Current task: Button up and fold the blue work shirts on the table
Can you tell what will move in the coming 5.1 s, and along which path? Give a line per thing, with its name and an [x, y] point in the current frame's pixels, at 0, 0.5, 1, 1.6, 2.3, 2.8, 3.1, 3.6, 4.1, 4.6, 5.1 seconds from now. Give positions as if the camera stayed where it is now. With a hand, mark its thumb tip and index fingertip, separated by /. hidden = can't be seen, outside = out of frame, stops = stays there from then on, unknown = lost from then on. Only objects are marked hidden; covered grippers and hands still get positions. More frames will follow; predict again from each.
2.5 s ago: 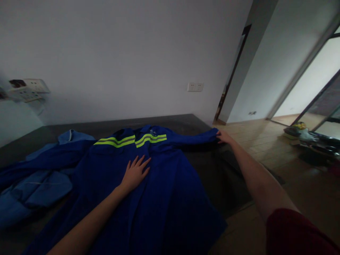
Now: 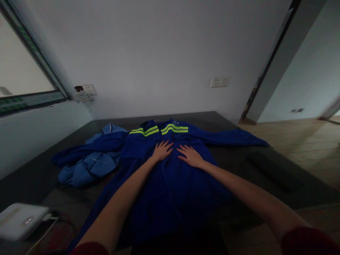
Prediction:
dark blue work shirt with neon yellow stripes: [164, 164] [165, 159] [167, 157] [166, 159] [164, 161] [164, 160] [165, 160] [165, 161] [162, 161] [165, 165] [166, 172]
left hand: [172, 150]/[173, 143] [171, 144]/[172, 139] [168, 139]/[170, 136] [168, 159]/[170, 159] [174, 177]/[171, 170] [174, 194]/[174, 187] [160, 187]/[166, 183] [174, 208]/[175, 183] [140, 186]/[144, 174] [141, 205]/[148, 188] [132, 221]/[143, 201]
right hand: [178, 158]/[177, 149] [179, 153]/[177, 147] [169, 226]/[157, 206] [194, 152]/[193, 147] [188, 158]/[186, 156] [188, 166]/[185, 163] [194, 180]/[187, 177] [199, 161]/[197, 161] [197, 166]/[193, 158] [210, 187]/[204, 173] [217, 187]/[213, 182]

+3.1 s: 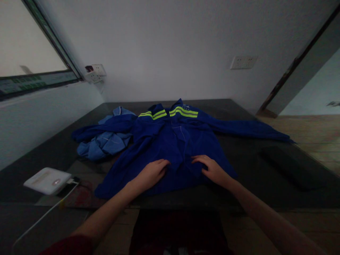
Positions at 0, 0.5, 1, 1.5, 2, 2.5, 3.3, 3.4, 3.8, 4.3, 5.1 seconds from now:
dark blue work shirt with neon yellow stripes: [171, 145] [171, 145] [168, 146] [170, 150] [172, 156] [173, 157] [174, 156] stops
left hand: [165, 169]/[171, 166] [177, 189]/[179, 167] [147, 166]/[150, 156] [147, 182]/[153, 169] [138, 194]/[148, 179] [175, 135]/[172, 129] [172, 135]/[170, 135] [171, 135]/[170, 135] [172, 144]/[170, 144] [176, 132]/[173, 130] [173, 126]/[173, 127]
right hand: [199, 167]/[192, 163] [207, 149]/[205, 149] [204, 154]/[200, 146] [214, 175]/[210, 161] [223, 177]/[219, 171] [176, 133]/[175, 129] [182, 128]/[181, 128] [182, 126]/[181, 126] [184, 125]/[180, 123] [182, 128]/[182, 127] [182, 121]/[179, 119]

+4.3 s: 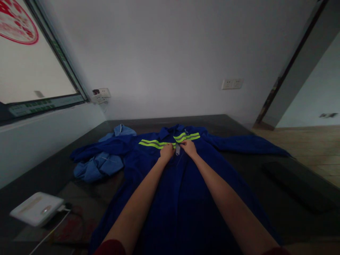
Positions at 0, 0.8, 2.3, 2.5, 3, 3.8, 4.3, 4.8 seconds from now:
left hand: [175, 149]/[172, 147] [172, 143]/[172, 144] [174, 148]/[174, 147] stops
right hand: [181, 145]/[180, 144] [181, 138]/[178, 136] [178, 146]/[176, 144] [178, 146]/[176, 144] [178, 144]/[177, 143] [178, 144]/[175, 144] [177, 146]/[176, 147] [177, 147]/[177, 147]

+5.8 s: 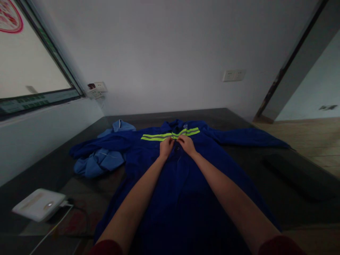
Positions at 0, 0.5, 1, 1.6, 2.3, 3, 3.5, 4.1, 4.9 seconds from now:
left hand: [174, 141]/[174, 142] [174, 142]/[174, 141] [173, 140]/[173, 139] [173, 139]/[174, 139] [174, 144]/[175, 141] [172, 141]/[171, 136] [171, 139]/[171, 135] [174, 153]/[175, 150] [174, 150]/[172, 151]
right hand: [177, 140]/[177, 142] [177, 138]/[178, 140] [176, 137]/[177, 138] [176, 137]/[177, 138] [181, 140]/[180, 139] [183, 140]/[182, 136] [182, 143]/[180, 138] [180, 155]/[179, 149] [183, 146]/[180, 145]

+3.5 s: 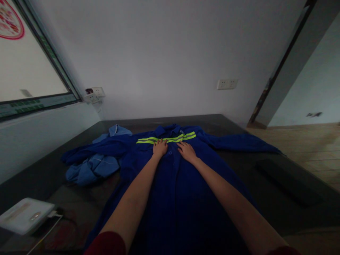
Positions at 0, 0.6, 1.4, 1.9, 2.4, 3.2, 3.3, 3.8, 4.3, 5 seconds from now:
left hand: [167, 144]/[167, 140] [170, 159]/[171, 156] [171, 156]/[168, 157] [171, 157]/[168, 158] [170, 157]/[170, 157] [174, 155]/[174, 155] stops
right hand: [179, 149]/[177, 143] [176, 161]/[175, 154] [179, 152]/[177, 150] [182, 153]/[181, 152] [186, 156]/[185, 153] [178, 154]/[177, 152] [177, 154]/[176, 152] [178, 156]/[177, 152] [178, 151]/[176, 152] [177, 154]/[177, 155]

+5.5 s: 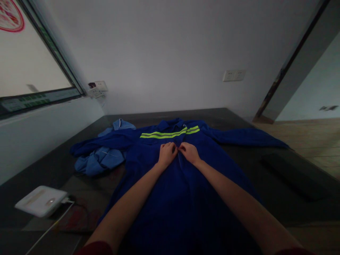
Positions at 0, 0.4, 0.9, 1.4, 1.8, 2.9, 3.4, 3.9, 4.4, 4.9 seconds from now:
left hand: [176, 148]/[176, 149] [176, 148]/[176, 149] [177, 149]/[177, 150] [177, 150]/[177, 152] [175, 148]/[176, 150] [155, 156]/[153, 147] [154, 146]/[154, 139] [160, 147]/[162, 141] [172, 164]/[173, 153] [175, 160]/[174, 159]
right hand: [179, 149]/[179, 150] [179, 147]/[180, 149] [179, 146]/[180, 148] [179, 147]/[180, 148] [179, 145]/[180, 146] [198, 151]/[198, 144] [197, 144]/[198, 138] [189, 142]/[190, 144] [195, 151]/[195, 148] [192, 156]/[187, 148]

